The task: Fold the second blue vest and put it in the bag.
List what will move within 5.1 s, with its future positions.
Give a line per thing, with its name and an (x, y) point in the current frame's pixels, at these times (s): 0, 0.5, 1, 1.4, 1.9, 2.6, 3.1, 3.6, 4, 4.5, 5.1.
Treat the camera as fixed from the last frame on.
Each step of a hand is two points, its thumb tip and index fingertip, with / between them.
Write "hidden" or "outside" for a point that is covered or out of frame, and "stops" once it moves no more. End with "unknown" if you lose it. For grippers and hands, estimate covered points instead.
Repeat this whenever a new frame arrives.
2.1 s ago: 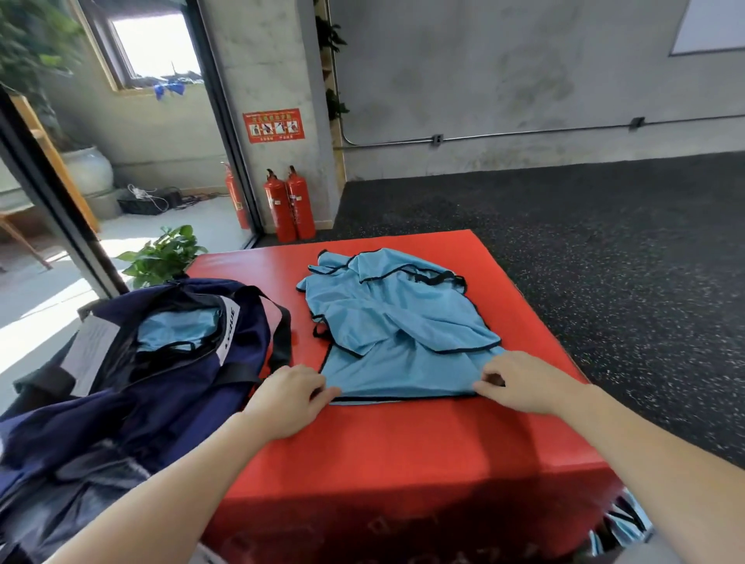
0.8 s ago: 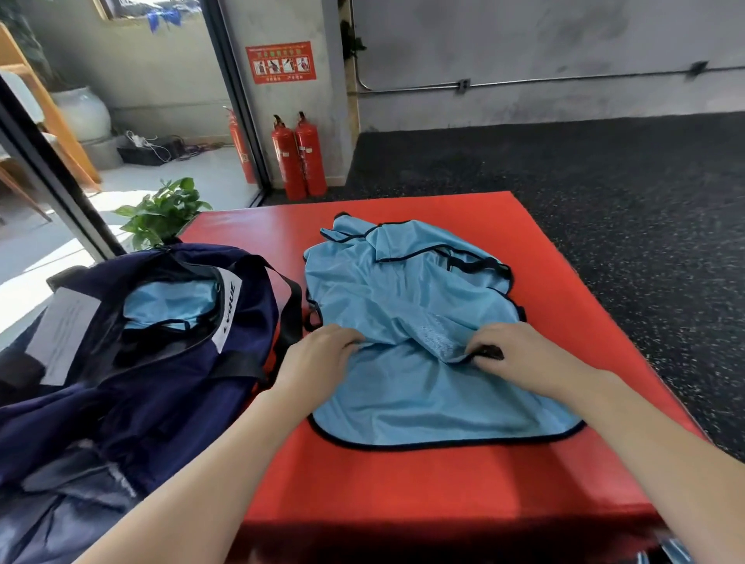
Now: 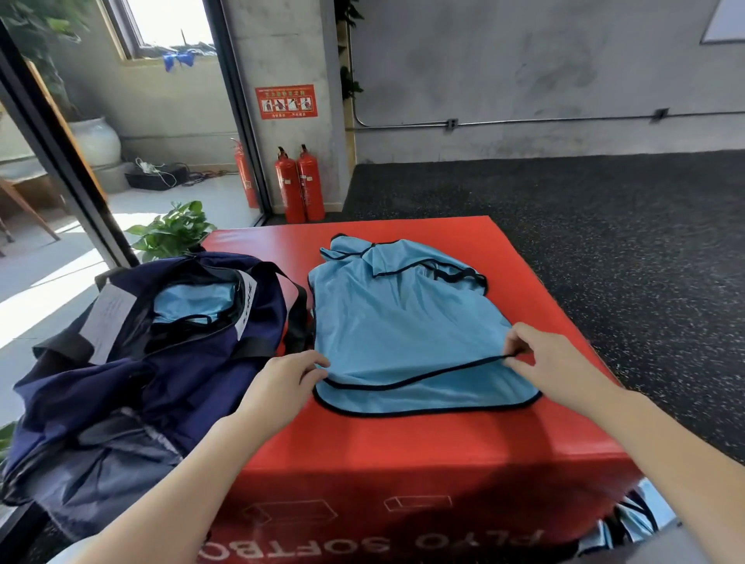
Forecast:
light blue vest with black trim: (407, 326) (403, 327) (404, 327) (402, 324) (402, 322) (404, 314) (432, 250) (453, 147) (492, 123) (414, 125) (478, 143)
left hand: (323, 370)/(328, 368) (329, 386)/(336, 379) (397, 414)/(389, 382) (403, 406)/(396, 384) (353, 408)/(394, 388) (320, 359)/(332, 353) (276, 133)/(281, 148) outside unknown
right hand: (509, 364)/(509, 358) (513, 406)/(505, 398) (509, 400)/(512, 403) (514, 395)/(518, 394) (507, 388)/(494, 379) (511, 375)/(510, 373) (601, 177)/(578, 169) outside unknown

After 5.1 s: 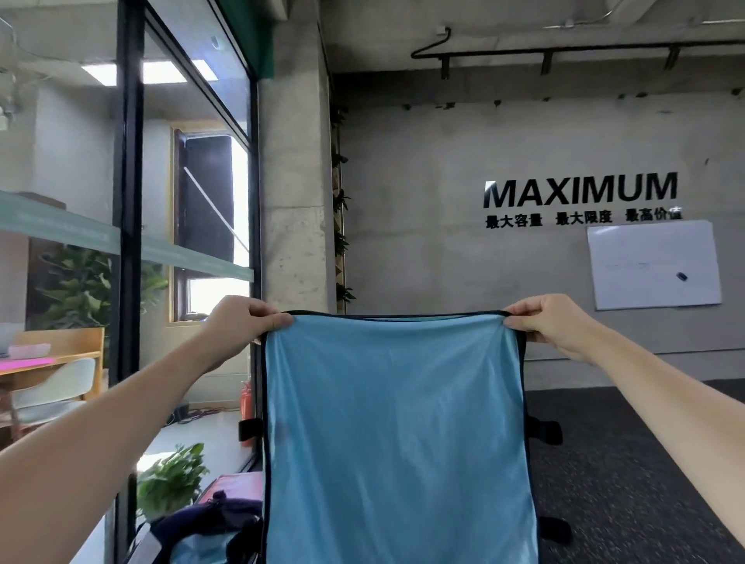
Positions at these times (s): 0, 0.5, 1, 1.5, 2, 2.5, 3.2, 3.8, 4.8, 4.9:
light blue vest with black trim: (398, 448) (399, 494) (400, 550) (390, 409) (385, 434) outside outside outside outside outside
left hand: (293, 319)/(287, 325) (309, 393)/(313, 390) (327, 454)/(327, 453) (326, 336)/(328, 335) (297, 444)/(311, 440) outside (319, 553)/(327, 554) outside (330, 542)/(337, 535) (331, 539)/(341, 533)
right hand: (505, 324)/(500, 318) (493, 397)/(487, 388) (468, 456)/(472, 456) (449, 340)/(452, 341) (462, 442)/(461, 437) outside (491, 546)/(485, 537) outside (358, 548)/(362, 544) (354, 546)/(358, 543)

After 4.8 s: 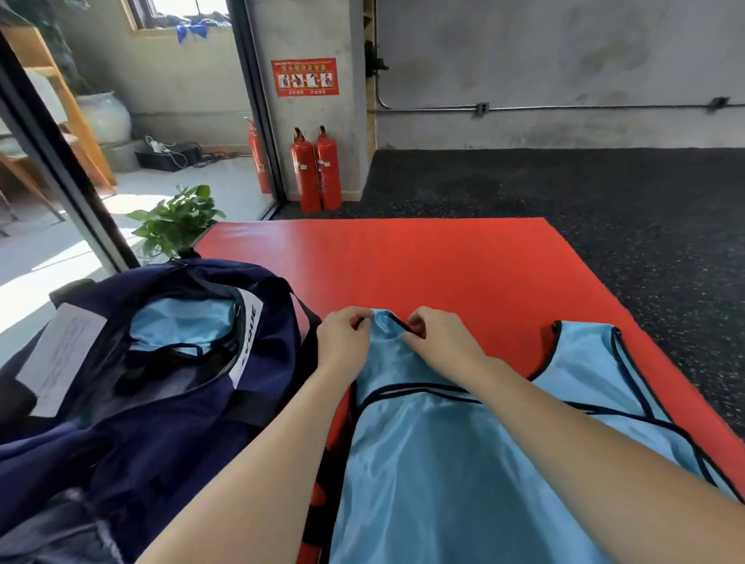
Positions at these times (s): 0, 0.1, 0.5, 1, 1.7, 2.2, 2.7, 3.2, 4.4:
light blue vest with black trim: (495, 465) (488, 458) (483, 448) (488, 447) (507, 486) (521, 494) (501, 438) (499, 426) (507, 421)
left hand: (363, 321)/(373, 313) (365, 317)/(379, 311) (358, 301)/(364, 288) (365, 324)/(372, 310) (408, 399)/(406, 374) (386, 377)/(389, 380) (377, 329)/(377, 320) (372, 311)/(372, 310) (431, 438)/(393, 382)
right hand: (404, 333)/(409, 326) (399, 327)/(403, 323) (400, 304)/(399, 288) (420, 330)/(419, 300) (615, 427)/(618, 400) (666, 407)/(667, 403) (620, 360)/(616, 345) (628, 333)/(629, 327) (619, 446)/(625, 397)

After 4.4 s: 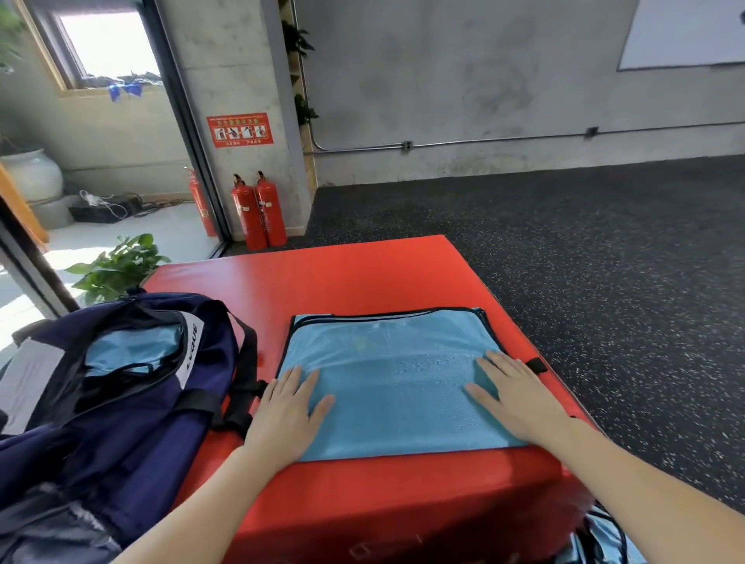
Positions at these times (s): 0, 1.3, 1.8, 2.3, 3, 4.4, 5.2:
light blue vest with black trim: (396, 381) (411, 345) (406, 345) (373, 379) (380, 391) (415, 437) (414, 407)
left hand: (333, 395)/(313, 369) (339, 350)/(324, 333) (353, 427)/(342, 394) (283, 449)/(282, 423) (336, 522)/(333, 473) (309, 405)/(305, 403) (330, 356)/(323, 349)
right hand: (470, 385)/(480, 354) (452, 431)/(458, 408) (460, 437)/(468, 437) (315, 458)/(313, 457) (476, 471)/(473, 440) (479, 370)/(484, 385) (454, 347)/(460, 343)

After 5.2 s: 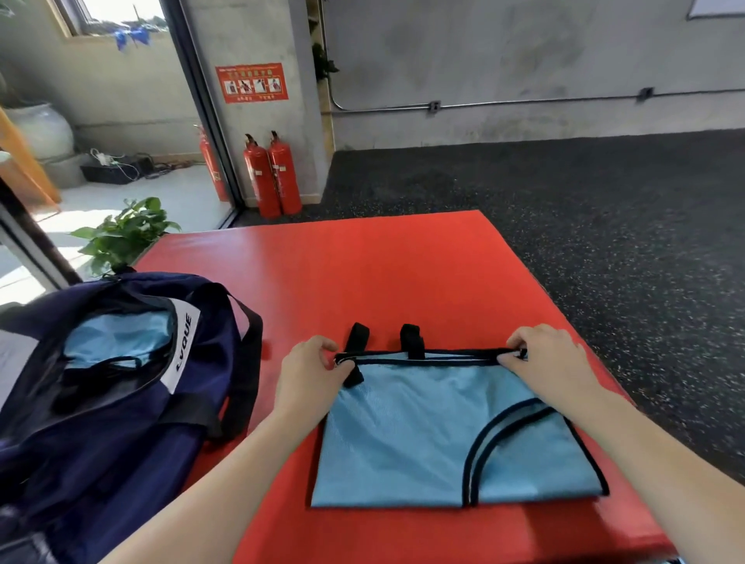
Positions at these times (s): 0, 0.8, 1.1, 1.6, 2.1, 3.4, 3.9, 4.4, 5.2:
light blue vest with black trim: (448, 428) (435, 429) (446, 429) (454, 427) (423, 411) (409, 402) (409, 393) (436, 427) (427, 400)
left hand: (347, 358)/(340, 350) (359, 362)/(359, 335) (351, 337)/(352, 336) (379, 348)/(372, 351) (456, 345)/(437, 321) (393, 507)/(380, 470) (374, 472)/(370, 475) (372, 403)/(354, 430) (354, 397)/(362, 378)
right hand: (499, 355)/(507, 349) (434, 365)/(426, 357) (451, 371)/(447, 353) (485, 350)/(480, 353) (494, 415)/(503, 408) (483, 487)/(493, 490) (476, 462)/(489, 465) (476, 380)/(485, 391) (441, 346)/(444, 352)

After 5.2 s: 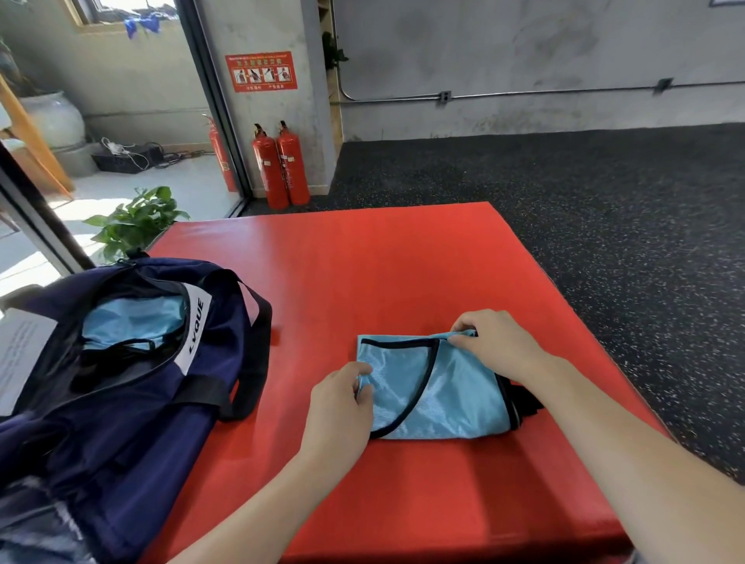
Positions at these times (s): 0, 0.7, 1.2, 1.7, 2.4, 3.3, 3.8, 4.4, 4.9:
light blue vest with black trim: (433, 387) (427, 382) (425, 347) (424, 345) (427, 369) (441, 386) (436, 387) (432, 392) (384, 386)
left hand: (362, 382)/(369, 365) (368, 357)/(383, 353) (381, 376)/(386, 370) (369, 380)/(380, 377) (399, 373)/(393, 381) (409, 365)/(425, 355) (414, 381)/(397, 404) (408, 370)/(428, 362) (356, 358)/(370, 352)
right hand: (448, 334)/(451, 340) (428, 402)/(458, 412) (424, 386)/(427, 361) (420, 404)/(420, 399) (467, 390)/(470, 387) (468, 361)/(480, 364) (456, 361)/(480, 361) (449, 400)/(437, 381) (418, 403)/(411, 377)

